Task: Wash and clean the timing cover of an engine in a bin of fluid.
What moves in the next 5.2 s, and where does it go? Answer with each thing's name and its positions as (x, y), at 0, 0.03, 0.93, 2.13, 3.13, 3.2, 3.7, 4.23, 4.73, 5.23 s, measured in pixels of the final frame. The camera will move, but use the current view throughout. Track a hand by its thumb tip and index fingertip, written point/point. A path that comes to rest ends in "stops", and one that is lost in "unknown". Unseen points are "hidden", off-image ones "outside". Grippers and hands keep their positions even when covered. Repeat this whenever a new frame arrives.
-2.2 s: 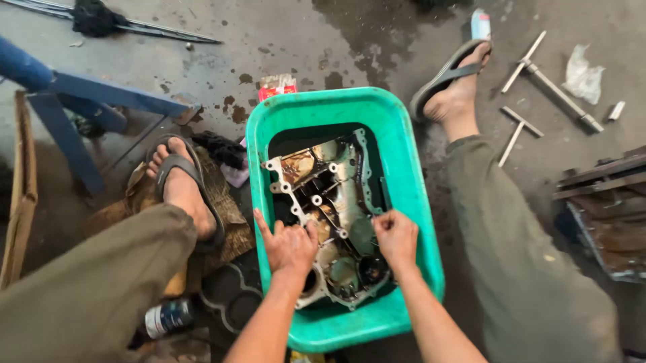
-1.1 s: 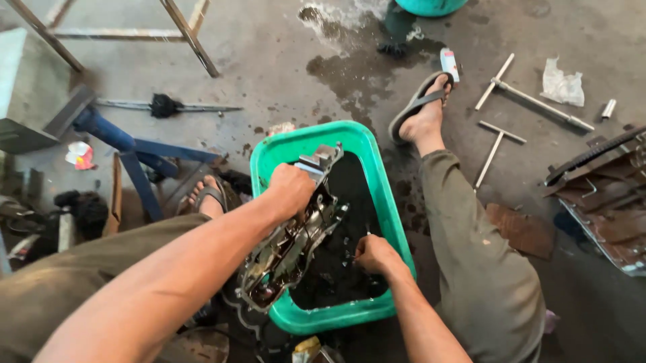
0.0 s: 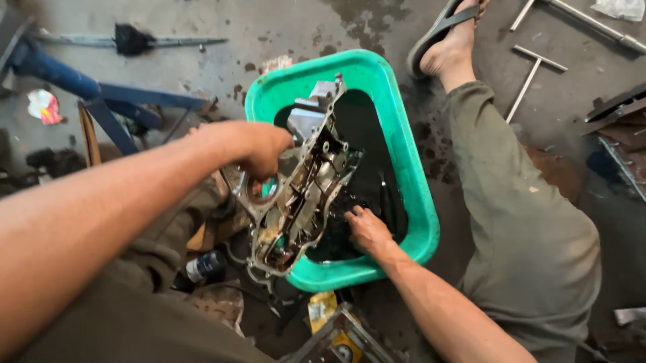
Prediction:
metal engine timing cover: (301, 184) (301, 181) (293, 186) (293, 184) (283, 170) (282, 168) (285, 170) (284, 167) (283, 162) (278, 175)
small red-handled scraper: hidden hidden hidden hidden hidden hidden hidden hidden (361, 248) (385, 247)
left hand: (264, 180)/(277, 169) (263, 179)/(273, 173) (263, 189)/(267, 175) (258, 187)/(274, 156) (253, 145)/(294, 118) (254, 141)/(295, 115) (254, 153)/(300, 123) (253, 145)/(298, 121) (256, 136)/(293, 115) (254, 152)/(294, 121)
right hand: (354, 236)/(346, 215) (357, 235)/(347, 216) (343, 243)/(340, 241) (319, 257)/(317, 227) (331, 251)/(311, 228) (329, 249)/(312, 233) (325, 237)/(315, 231) (355, 237)/(367, 224) (376, 248)/(374, 245) (383, 238)/(383, 239)

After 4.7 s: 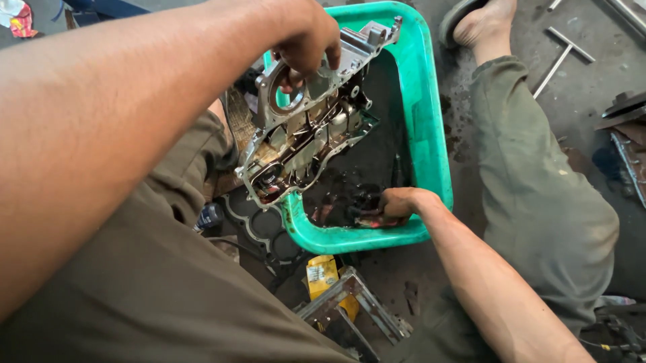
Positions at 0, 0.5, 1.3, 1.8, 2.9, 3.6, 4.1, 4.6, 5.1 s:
metal engine timing cover: (315, 116) (310, 129) (338, 132) (341, 121) (353, 121) (355, 130) (349, 129) (353, 137) (350, 140)
small red-handled scraper: (369, 222) (393, 223) (388, 146) (376, 136) (376, 148) (374, 159) hidden hidden hidden
left hand: (292, 81)/(332, 66) (291, 97)/(334, 72) (311, 126)/(322, 104) (320, 115)/(334, 104) (344, 148)/(363, 117) (348, 156)/(363, 128) (367, 138)/(372, 126) (362, 153)/(373, 120) (367, 146)/(379, 122)
right hand: (385, 223)/(383, 220) (393, 214)/(393, 215) (392, 144)/(390, 148) (385, 134)/(382, 150) (377, 147)/(380, 152) (379, 156)/(383, 159) (380, 155)/(381, 150) (383, 154)/(385, 152) (378, 161)/(381, 158)

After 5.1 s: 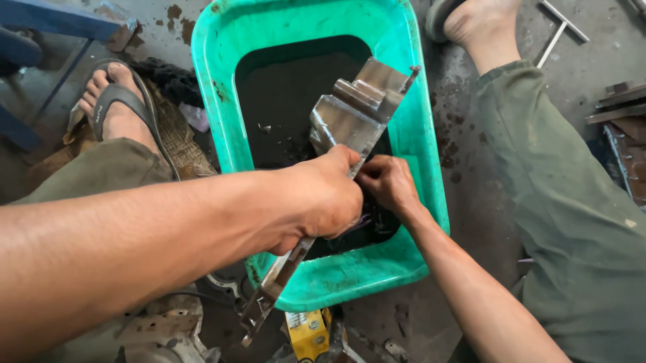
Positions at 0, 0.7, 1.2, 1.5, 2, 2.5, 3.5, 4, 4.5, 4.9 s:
metal engine timing cover: (333, 192) (341, 190) (340, 192) (342, 190) (341, 189) (340, 188) (330, 197) (321, 202) stops
left hand: (360, 208)/(367, 157) (358, 206)/(365, 162) (353, 213)/(364, 161) (355, 208)/(363, 161) (351, 211)/(365, 160) (350, 213)/(363, 158) (330, 201)/(355, 150) (328, 204)/(358, 155) (328, 209)/(364, 161) (329, 209)/(366, 162)
right hand: (359, 178)/(361, 172) (365, 183)/(368, 178) (365, 187)/(366, 181) (369, 186)/(371, 179) (362, 190)/(364, 182) (364, 198)/(362, 189) (365, 189)/(367, 184) (358, 200)/(357, 195) (358, 199)/(359, 197) (358, 195)/(357, 188)

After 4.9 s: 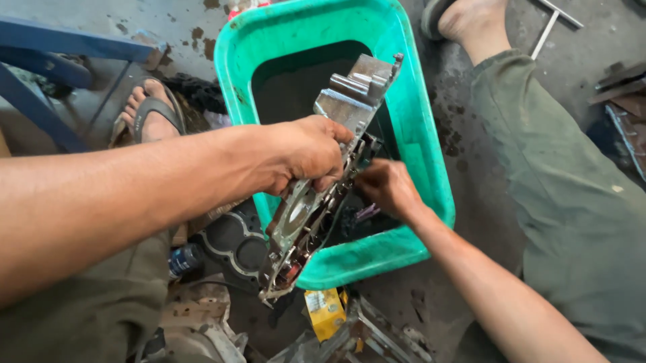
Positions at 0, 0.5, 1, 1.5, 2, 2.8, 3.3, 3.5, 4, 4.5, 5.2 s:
left hand: (330, 183)/(363, 146) (328, 183)/(363, 146) (334, 182)/(364, 146) (333, 182)/(366, 155) (334, 184)/(366, 149) (332, 185)/(364, 161) (336, 184)/(362, 161) (335, 183)/(354, 166) (334, 186)/(356, 166) (335, 186)/(350, 170) (335, 186)/(362, 158)
right hand: (362, 182)/(361, 176) (363, 181)/(364, 176) (358, 188)/(358, 182) (364, 187)/(363, 182) (360, 194)/(361, 190) (359, 193)/(361, 189) (364, 190)/(361, 187) (363, 189)/(363, 185) (358, 193)/(359, 189) (360, 192)/(360, 187) (365, 189)/(366, 184)

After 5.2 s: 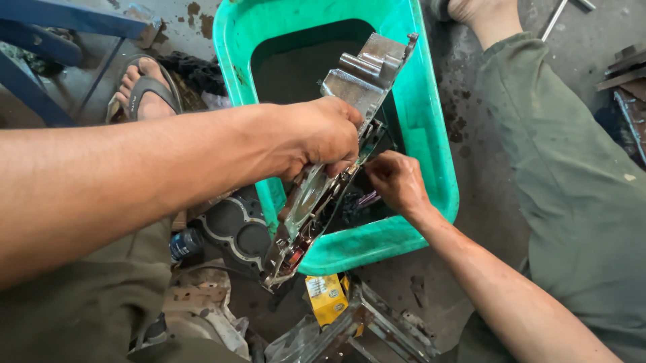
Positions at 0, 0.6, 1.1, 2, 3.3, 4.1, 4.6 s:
left hand: (340, 169)/(369, 141) (337, 170)/(351, 151) (342, 170)/(355, 148) (339, 171)/(367, 139) (339, 173)/(371, 141) (340, 170)/(356, 151) (341, 169)/(366, 147)
right hand: (369, 175)/(369, 170) (364, 177)/(366, 174) (359, 178)/(359, 174) (359, 175)/(358, 169) (362, 178)/(362, 175) (359, 182)/(360, 179) (358, 187)/(358, 182)

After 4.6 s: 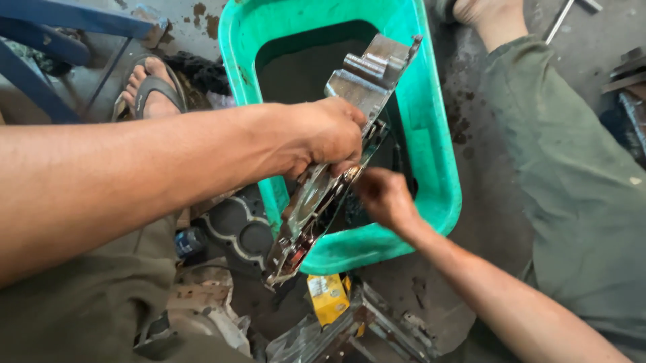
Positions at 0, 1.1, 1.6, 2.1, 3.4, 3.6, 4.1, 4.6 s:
left hand: (345, 170)/(370, 148) (338, 174)/(362, 153) (341, 176)/(362, 157) (339, 173)/(354, 156) (341, 173)/(355, 154) (343, 174)/(359, 155) (340, 171)/(365, 152) (343, 170)/(372, 127)
right hand: (360, 188)/(360, 184) (361, 183)/(364, 180) (363, 182)/(365, 180) (361, 184)/(364, 181) (360, 185)/(361, 182) (359, 187)/(361, 184) (374, 164)/(374, 160) (372, 162)/(373, 161)

